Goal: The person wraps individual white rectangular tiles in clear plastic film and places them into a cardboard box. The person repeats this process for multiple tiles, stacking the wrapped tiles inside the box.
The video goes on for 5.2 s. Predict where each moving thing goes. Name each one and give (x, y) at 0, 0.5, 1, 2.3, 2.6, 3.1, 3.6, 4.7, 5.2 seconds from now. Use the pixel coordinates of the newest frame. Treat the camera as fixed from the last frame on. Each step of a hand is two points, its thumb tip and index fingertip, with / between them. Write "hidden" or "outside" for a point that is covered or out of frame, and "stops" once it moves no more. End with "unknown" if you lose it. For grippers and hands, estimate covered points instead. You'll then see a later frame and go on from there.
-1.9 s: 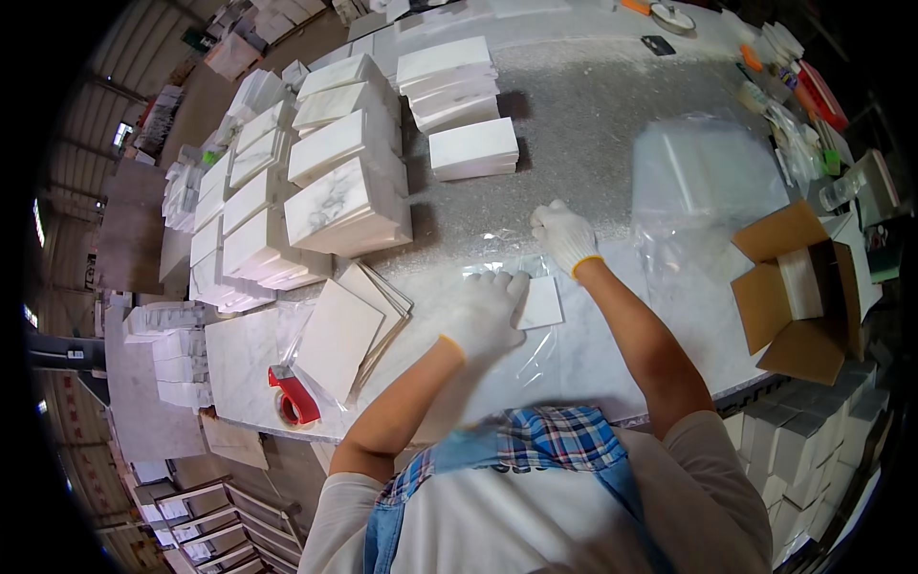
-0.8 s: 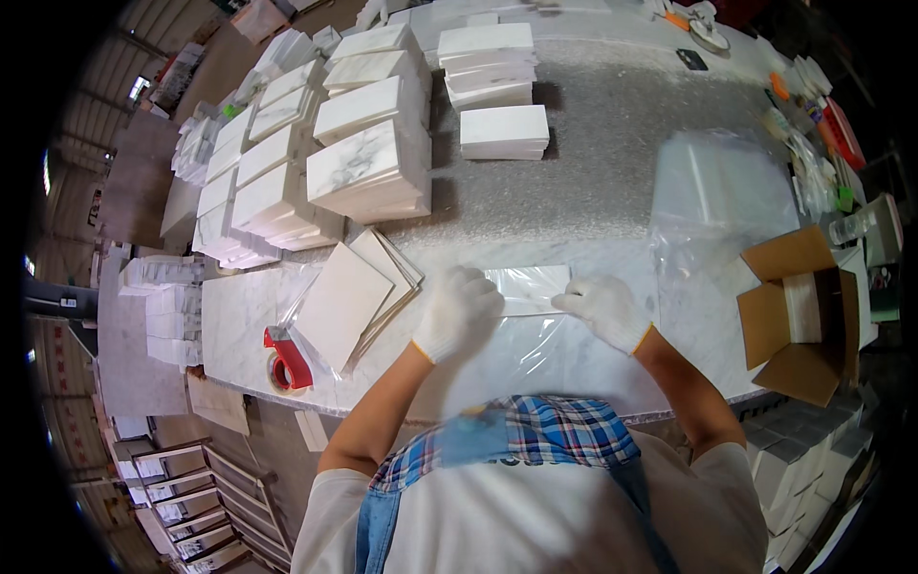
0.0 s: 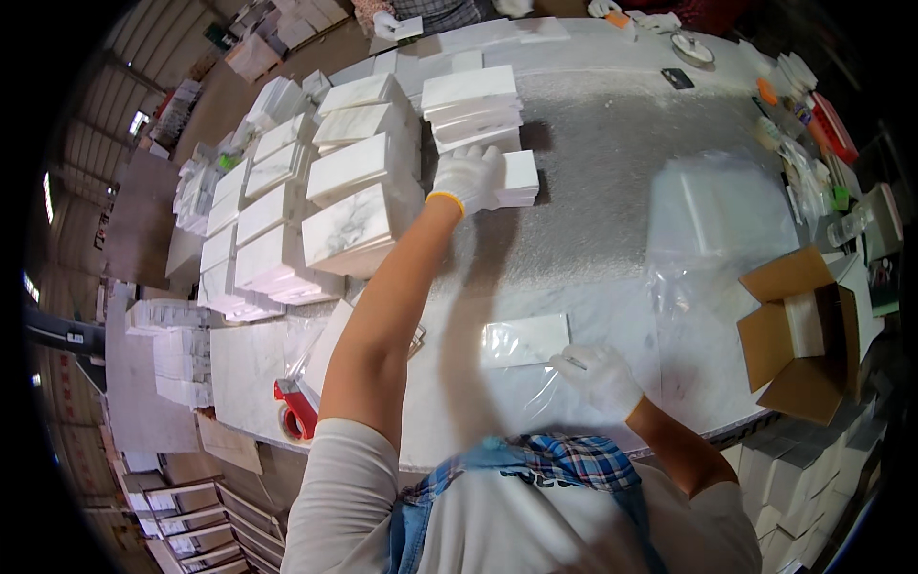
clear plastic film sheet: (526, 367) (522, 368) (532, 378) (526, 383) (529, 385) (528, 386) (523, 387) (522, 391) (508, 415)
white rectangular tiles: (501, 172) (499, 178) (528, 334) (537, 340) (535, 340) (536, 339) (533, 340) (524, 367) (524, 367)
left hand: (492, 193)/(490, 156) (483, 205)/(483, 158) (519, 359)/(513, 306) (521, 364)/(516, 308) (521, 362)/(517, 308) (517, 360)/(521, 306) (516, 367)/(519, 304) (459, 367)/(450, 333) (514, 376)/(498, 339)
right hand: (575, 375)/(558, 362) (571, 377)/(556, 365) (571, 371)/(558, 364) (540, 370)/(546, 352) (566, 356)/(567, 350) (575, 360)/(574, 352) (551, 361)/(549, 356) (558, 372)/(557, 373) (556, 379)/(539, 393)

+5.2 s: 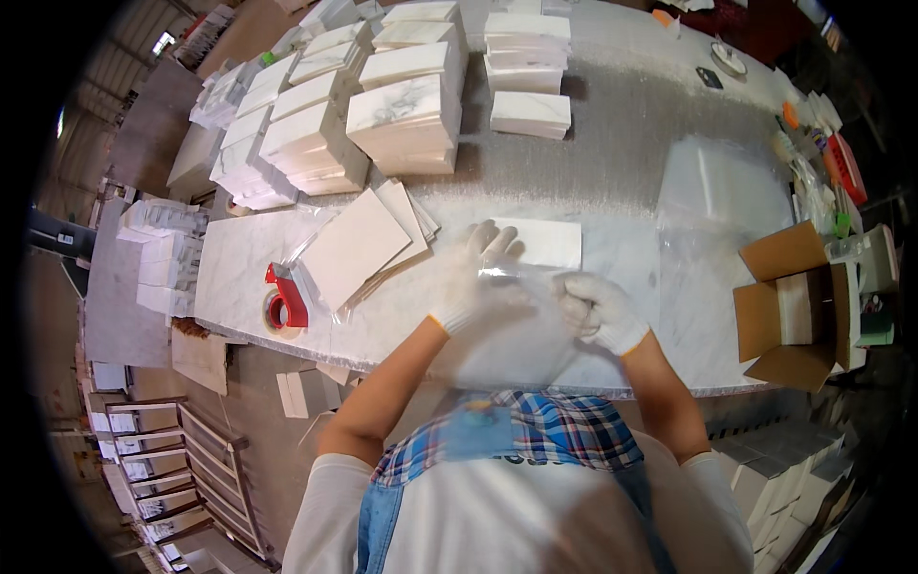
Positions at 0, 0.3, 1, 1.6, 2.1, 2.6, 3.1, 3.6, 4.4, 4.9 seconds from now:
clear plastic film sheet: (514, 313) (531, 184) (541, 232) (543, 239) (541, 242) (539, 239) (535, 261) (537, 214) (535, 164) (572, 159)
white rectangular tiles: (531, 112) (531, 112) (531, 112) (531, 112) (535, 112) (530, 118) (538, 217) (550, 270) stops
left hand: (520, 285)/(513, 242) (513, 209)/(510, 215) (506, 228)/(506, 236) (508, 219)/(498, 222) (519, 135)/(533, 100) (519, 143)/(520, 103) (530, 251)/(524, 195) (545, 300)/(546, 243) (536, 178)/(521, 153) (552, 188)/(545, 187)
right hand: (567, 282)/(549, 293) (589, 121)/(565, 123) (569, 235)/(579, 211) (575, 231)/(582, 217) (573, 237)/(580, 226) (572, 236)/(573, 217) (569, 229)/(572, 217) (568, 225)/(575, 215) (574, 151)/(580, 123) (615, 208)/(602, 175)

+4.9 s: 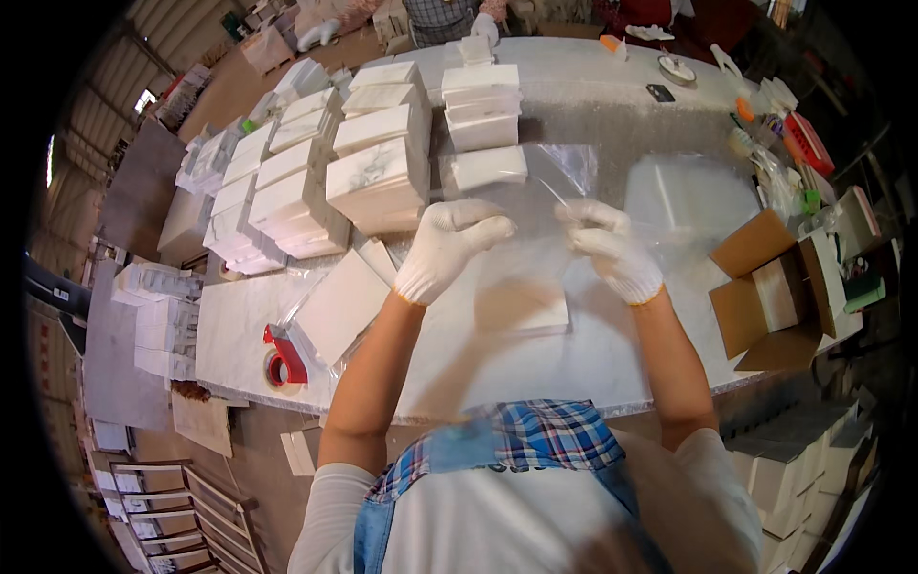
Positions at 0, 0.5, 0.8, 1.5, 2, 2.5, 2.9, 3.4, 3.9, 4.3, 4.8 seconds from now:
clear plastic film sheet: (526, 201) (529, 364) (525, 353) (516, 351) (515, 348) (509, 366) (521, 365) (521, 362) (522, 335) (516, 257) (510, 289)
white rectangular tiles: (488, 166) (488, 166) (488, 166) (492, 166) (493, 164) (519, 290) (528, 303) (527, 303) (520, 305) stops
left hand: (511, 230)/(506, 230) (524, 419)/(522, 413) (508, 406)/(517, 401) (489, 195)/(482, 154) (489, 188)/(484, 152) (517, 326)/(507, 268) (522, 339)/(521, 273) (527, 338)/(522, 273) (465, 347)/(469, 287) (497, 280)/(495, 286) (472, 263)/(460, 263)
right hand: (573, 239)/(558, 210) (577, 407)/(573, 400) (567, 397)/(567, 399) (553, 394)/(547, 399) (553, 380)/(549, 382) (547, 395)/(539, 397) (551, 391)/(543, 393) (564, 389)/(549, 392) (573, 323)/(566, 320) (557, 232)/(550, 241) (541, 267)/(541, 274)

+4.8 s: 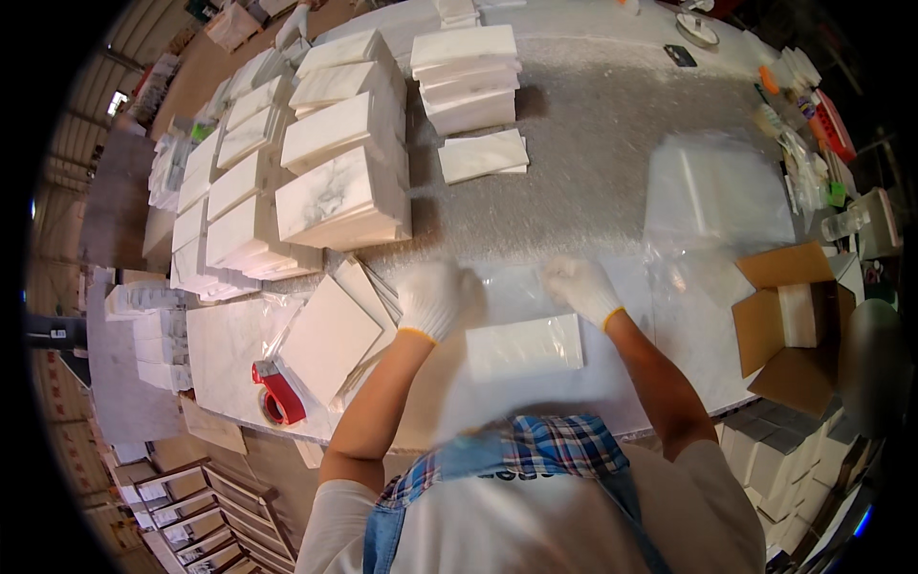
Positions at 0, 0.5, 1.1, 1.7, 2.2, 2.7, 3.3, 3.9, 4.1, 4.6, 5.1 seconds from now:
clear plastic film sheet: (514, 304) (518, 309) (522, 331) (516, 275) (531, 313) (527, 352) (532, 346) (539, 343) (540, 343) hidden hidden
white rectangular tiles: (483, 155) (490, 152) (526, 281) (535, 343) (530, 356) (530, 356) (531, 347) (534, 344) (535, 344) hidden hidden
left hand: (468, 277)/(455, 277) (485, 187)/(486, 136) (506, 319)/(506, 245) (541, 375)/(534, 306) (489, 319)/(492, 302) (476, 364)/(475, 343) (518, 357)/(515, 319) (514, 374)/(515, 317) (522, 376)/(519, 320) (528, 368)/(508, 304) (518, 316)/(498, 311)
right hand: (549, 278)/(548, 282) (548, 278)/(548, 282) (553, 267)/(545, 267) (559, 249)/(552, 250) (584, 321)/(575, 313) (582, 371)/(577, 361) (585, 392)/(580, 384) (584, 379)/(578, 365) (588, 377)/(585, 367) (579, 307)/(583, 276) (573, 317)/(576, 273)

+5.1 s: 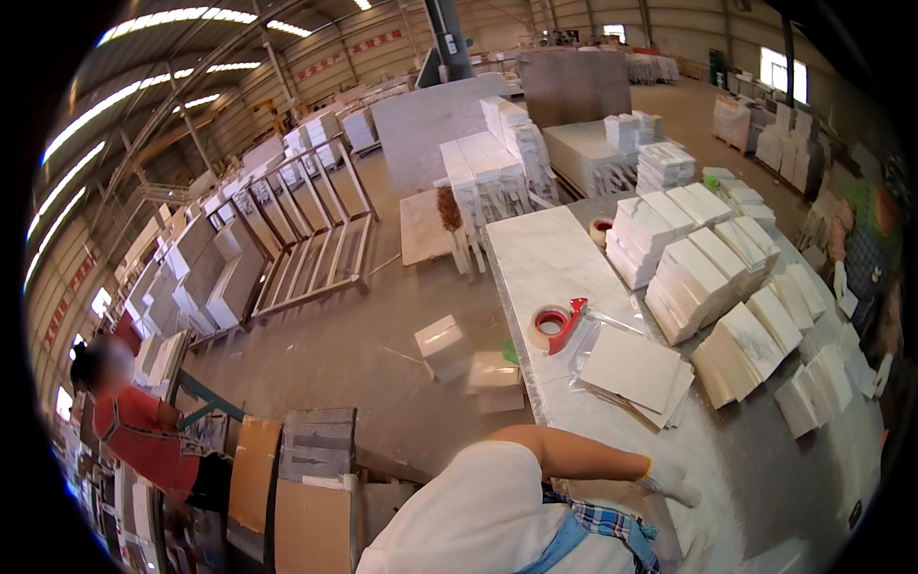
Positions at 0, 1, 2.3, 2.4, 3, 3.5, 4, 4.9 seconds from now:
clear plastic film sheet: hidden hidden hidden hidden (647, 492) (634, 489) (630, 489) outside
white rectangular tiles: hidden hidden hidden hidden (646, 492) (634, 488) (632, 487) outside
left hand: (694, 505)/(675, 492) (653, 514)/(679, 480) (665, 539)/(688, 530) (661, 537)/(682, 526) (607, 510)/(637, 448) (597, 515)/(634, 446) (599, 511)/(641, 465) outside
right hand: (683, 544)/(711, 533) (678, 505)/(700, 490) (670, 514)/(689, 494) (668, 516)/(687, 494) (623, 490)/(638, 456) (597, 524)/(662, 473) (594, 519)/(655, 469) outside

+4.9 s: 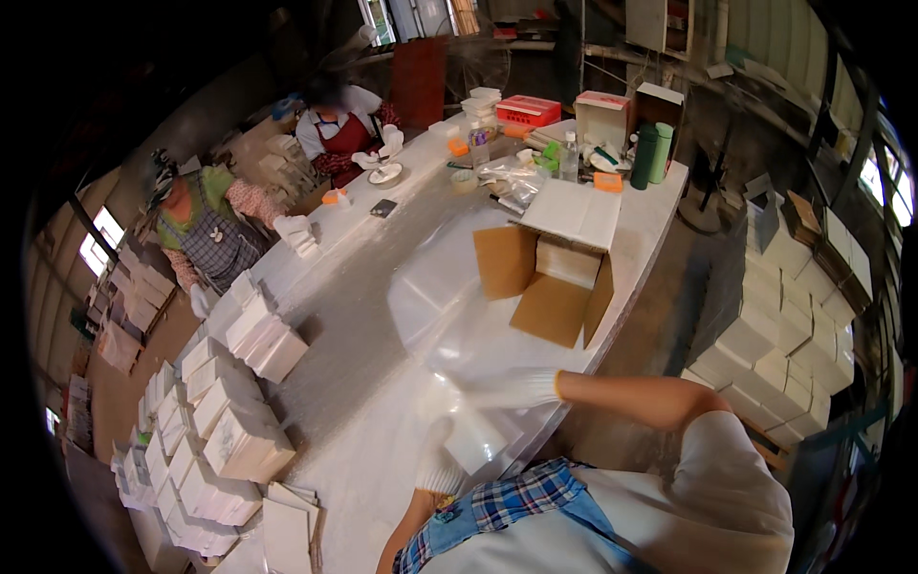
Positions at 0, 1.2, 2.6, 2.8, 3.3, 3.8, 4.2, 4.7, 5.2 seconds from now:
clear plastic film sheet: (475, 435) hidden hidden hidden hidden hidden (586, 239) (610, 233) (599, 241)
white rectangular tiles: (475, 436) hidden hidden hidden hidden hidden (586, 239) (610, 233) (599, 241)
open cardboard box: (556, 260) (539, 261) (537, 261) (537, 264) (541, 259) (544, 253) (602, 213) (619, 213) (611, 217)
left hand: (447, 420)/(464, 403) (502, 296)/(508, 291) (529, 274)/(524, 264) (529, 270)/(524, 260) (539, 271)/(530, 259) (558, 287)/(551, 269) (643, 237)/(623, 225) (601, 228)/(597, 222) (598, 260)/(586, 249)
right hand: (467, 408)/(467, 389) (592, 223)/(583, 224) (576, 219)/(568, 211) (576, 222)/(567, 214) (577, 218)/(566, 210) (581, 230)/(573, 205) (667, 212)/(658, 213) (665, 228)/(662, 226) (657, 221)/(642, 221)

